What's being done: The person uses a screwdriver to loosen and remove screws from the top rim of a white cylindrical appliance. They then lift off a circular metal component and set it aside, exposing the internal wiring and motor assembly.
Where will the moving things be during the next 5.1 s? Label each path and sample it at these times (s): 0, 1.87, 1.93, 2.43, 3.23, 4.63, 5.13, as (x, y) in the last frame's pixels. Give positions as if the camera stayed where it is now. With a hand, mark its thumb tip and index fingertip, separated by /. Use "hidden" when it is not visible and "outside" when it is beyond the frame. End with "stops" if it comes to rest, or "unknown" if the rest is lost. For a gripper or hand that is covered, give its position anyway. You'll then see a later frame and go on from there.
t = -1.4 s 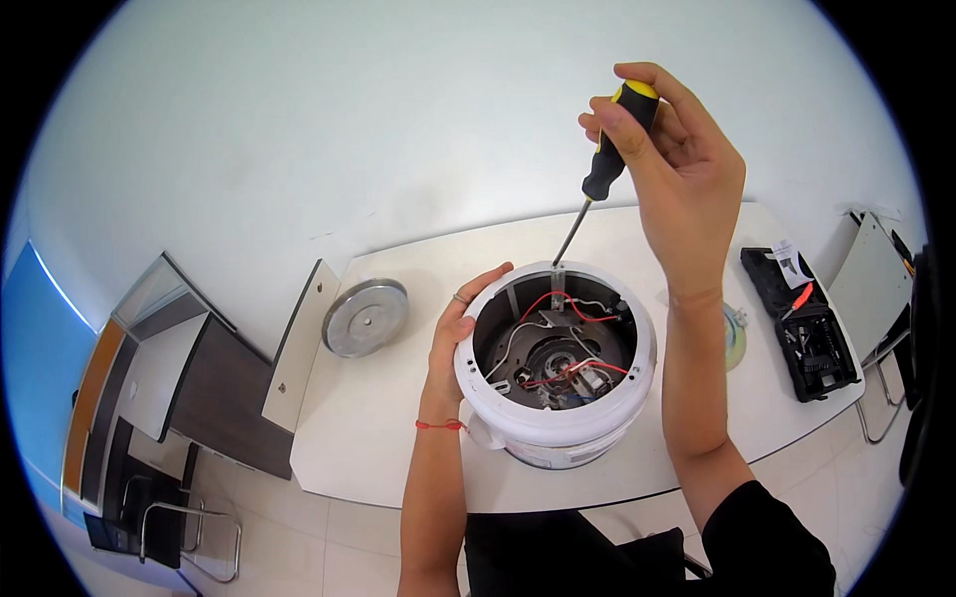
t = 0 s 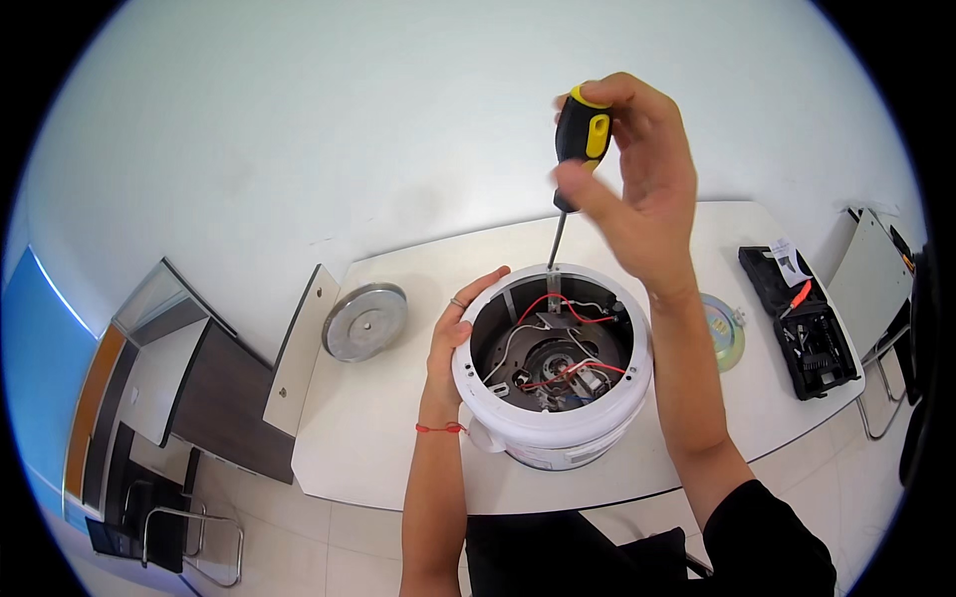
right hand: (559, 161)/(579, 95) (552, 162)/(575, 88) (549, 162)/(571, 90) (595, 136)/(602, 76) (572, 162)/(582, 90) (569, 158)/(575, 86) (571, 169)/(578, 95)

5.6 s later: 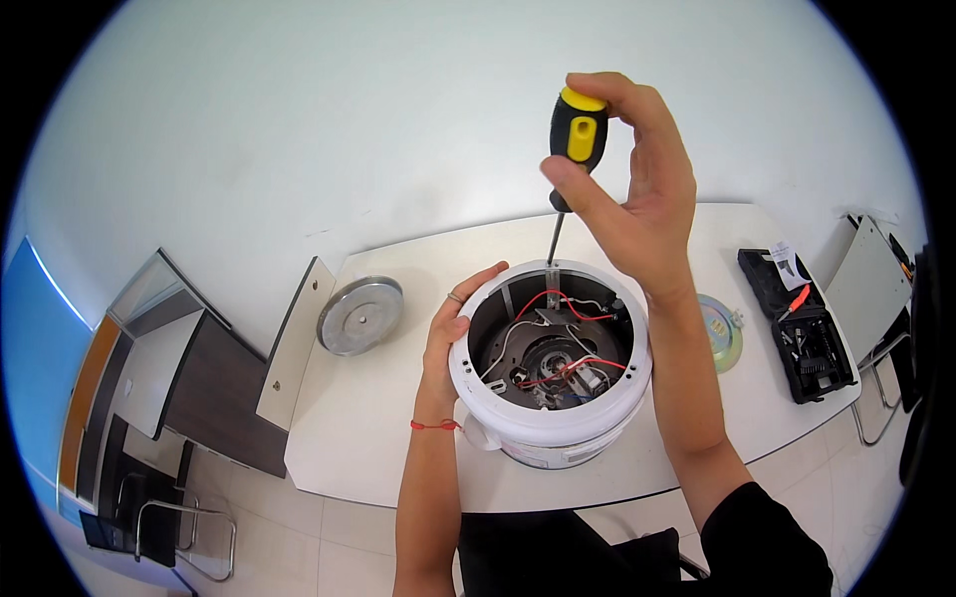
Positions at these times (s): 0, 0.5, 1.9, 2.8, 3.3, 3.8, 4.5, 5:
black and yellow screwdriver: (574, 155) (571, 174) (573, 167) (613, 165) (598, 170) (577, 176) (579, 160) (631, 148)
right hand: (575, 165)/(569, 88) (598, 183)/(567, 83) (566, 178)/(556, 103) (610, 173)/(614, 92) (590, 173)/(589, 102) (579, 185)/(566, 121) (569, 177)/(556, 85) (596, 166)/(620, 66)

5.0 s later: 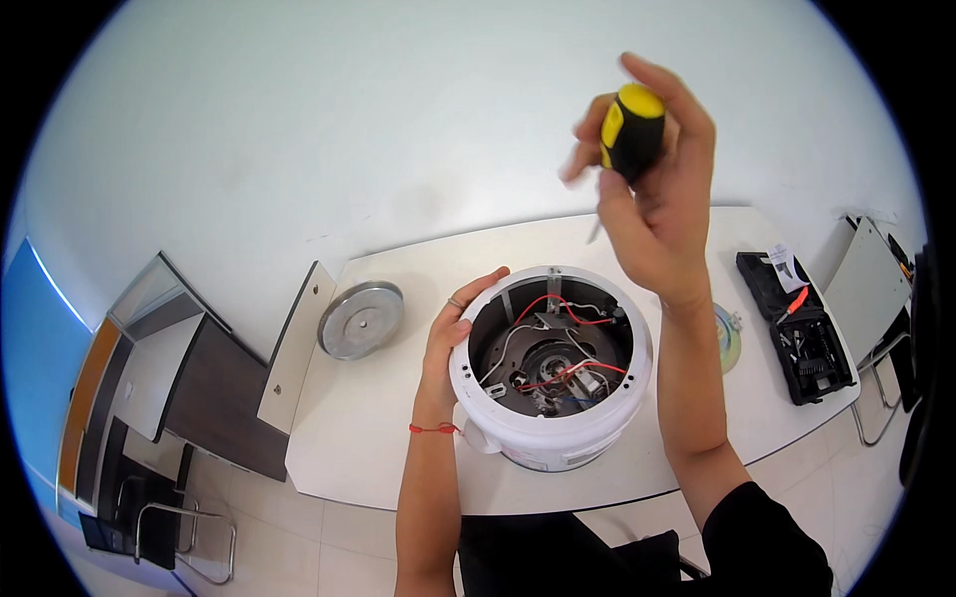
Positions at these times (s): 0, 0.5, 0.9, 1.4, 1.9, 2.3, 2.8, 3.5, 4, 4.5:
black and yellow screwdriver: (627, 154) (564, 243) (559, 254) (560, 253) (550, 286) (515, 365) (513, 353) (581, 256) (604, 222) (707, 175)
white plastic ring: (551, 358) (551, 358) (551, 358) (551, 358) (551, 358) (551, 358) (551, 358) (546, 352) (546, 328) (630, 196)
small screw: (551, 270) hidden hidden hidden hidden (472, 329) (463, 346) hidden hidden hidden
right hand: (594, 171)/(617, 72) (554, 268)/(562, 246) (556, 278)/(565, 259) (561, 273)/(556, 255) (537, 304)/(521, 279) (516, 354)/(487, 342) (512, 353)/(496, 336) (580, 283)/(594, 274) (588, 243)/(606, 231) (690, 184)/(706, 194)

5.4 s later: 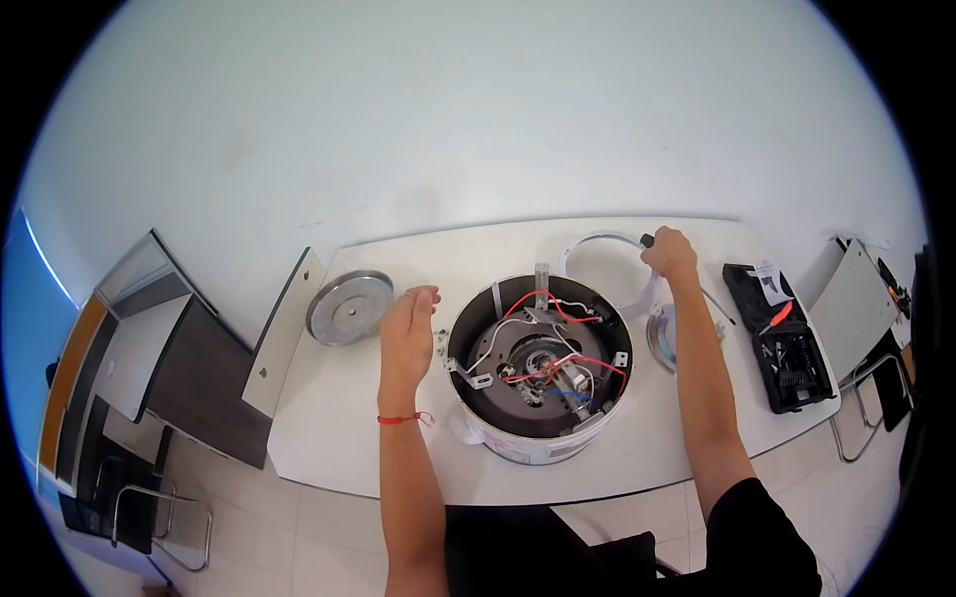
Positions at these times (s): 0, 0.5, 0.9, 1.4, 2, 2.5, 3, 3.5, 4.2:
black and yellow screwdriver: (650, 242) (647, 249) (629, 254) (662, 223) (639, 338) (624, 363) (617, 359) (615, 362) (574, 254)
white plastic ring: (609, 276) (606, 279) (592, 284) (594, 275) (594, 275) (594, 275) (594, 275) (594, 275) hidden
white rice cooker body with wiring: (538, 367) (538, 367) (538, 367) (559, 356) (547, 350) (540, 354) stops
left hand: (425, 296)/(434, 293) (457, 366)/(456, 349) (463, 380)/(457, 362) (469, 347)/(465, 333) (462, 318)/(461, 310) (476, 328)/(475, 317) (475, 334)/(468, 325) (481, 339)/(473, 329) (470, 344)/(467, 334)
right hand: (649, 254)/(658, 249) (644, 264)/(656, 254) (631, 271)/(634, 261) (638, 242)/(653, 236) (622, 364)/(613, 332) (620, 378)/(624, 355) (611, 373)/(621, 353) (615, 383)/(615, 353) (556, 273)/(556, 247)

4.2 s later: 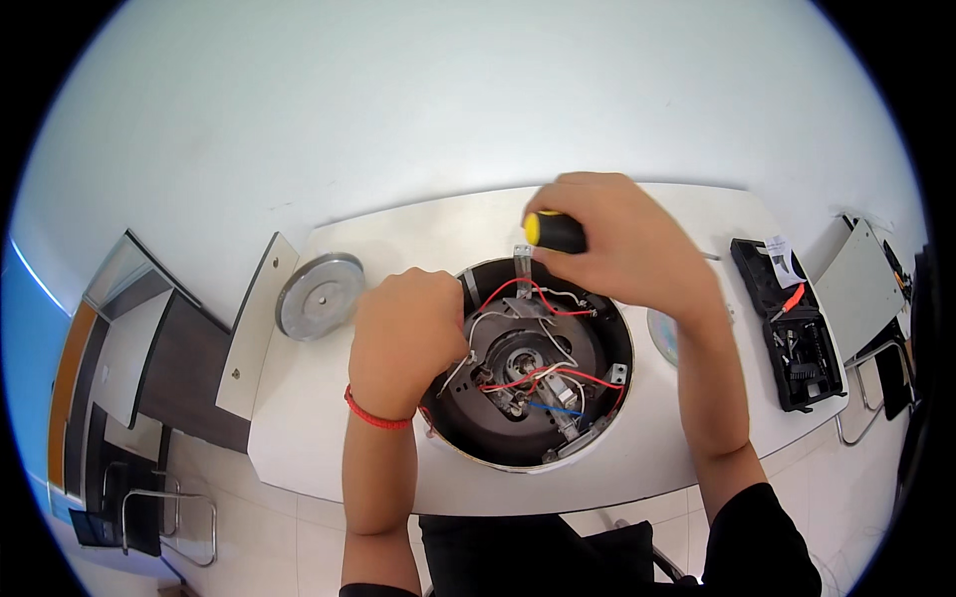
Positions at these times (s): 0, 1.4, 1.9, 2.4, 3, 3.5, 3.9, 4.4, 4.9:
black and yellow screwdriver: (565, 233) (561, 268) (551, 277) (553, 267) (549, 258) (577, 231) (575, 236) (558, 255) (545, 269)
left hand: (444, 339)/(441, 327) (486, 371)/(482, 354) (494, 366)/(498, 344) (485, 363)/(489, 358) (496, 333)/(501, 324) (522, 319)/(524, 302) (525, 318)/(524, 309) (481, 298)/(483, 292) (366, 297)/(366, 291)
right hand: (542, 256)/(542, 224) (562, 295)/(580, 279) (557, 299)/(570, 282) (560, 290)/(576, 278) (556, 287)/(570, 275) (566, 257)/(571, 256) (563, 267)/(574, 262) (562, 279)/(578, 265) (553, 296)/(569, 280)

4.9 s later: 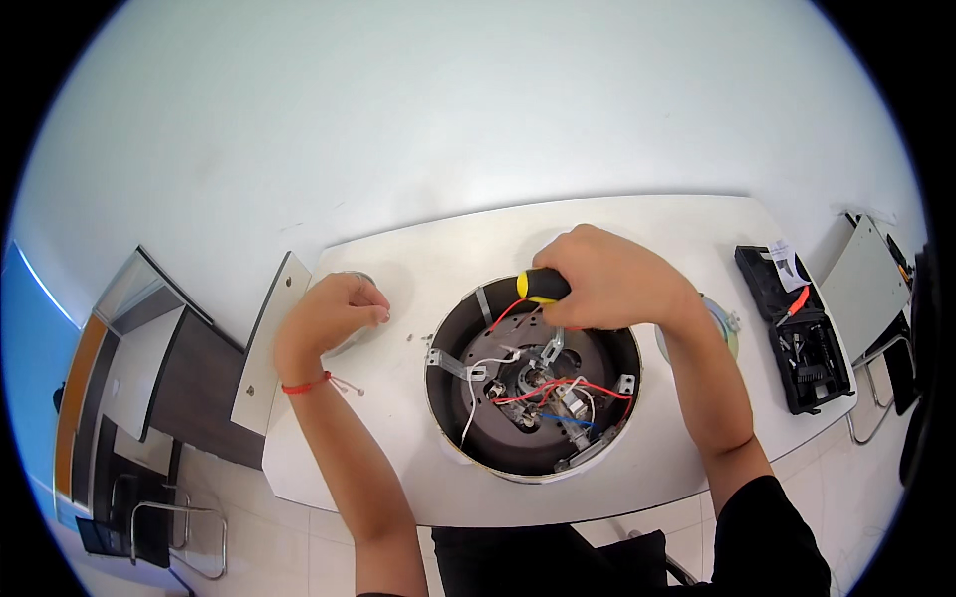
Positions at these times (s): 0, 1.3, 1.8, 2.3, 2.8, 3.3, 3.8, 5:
black and yellow screwdriver: (551, 285) (556, 282) (558, 282) (572, 263) (570, 270) (592, 260) (642, 374) (629, 378)
left hand: (378, 316)/(378, 311) (410, 359)/(411, 352) (398, 315)/(400, 314) (429, 302)/(430, 293) (470, 324)/(469, 306) (491, 357)/(491, 332) (540, 411)/(562, 376) (520, 412)/(508, 391)
right hand: (559, 311)/(574, 295) (567, 307)/(575, 293) (567, 301)/(576, 287) (568, 294)/(579, 292) (567, 305)/(570, 302) (571, 301)/(573, 277) (635, 398)/(634, 375) (637, 399)/(630, 370)

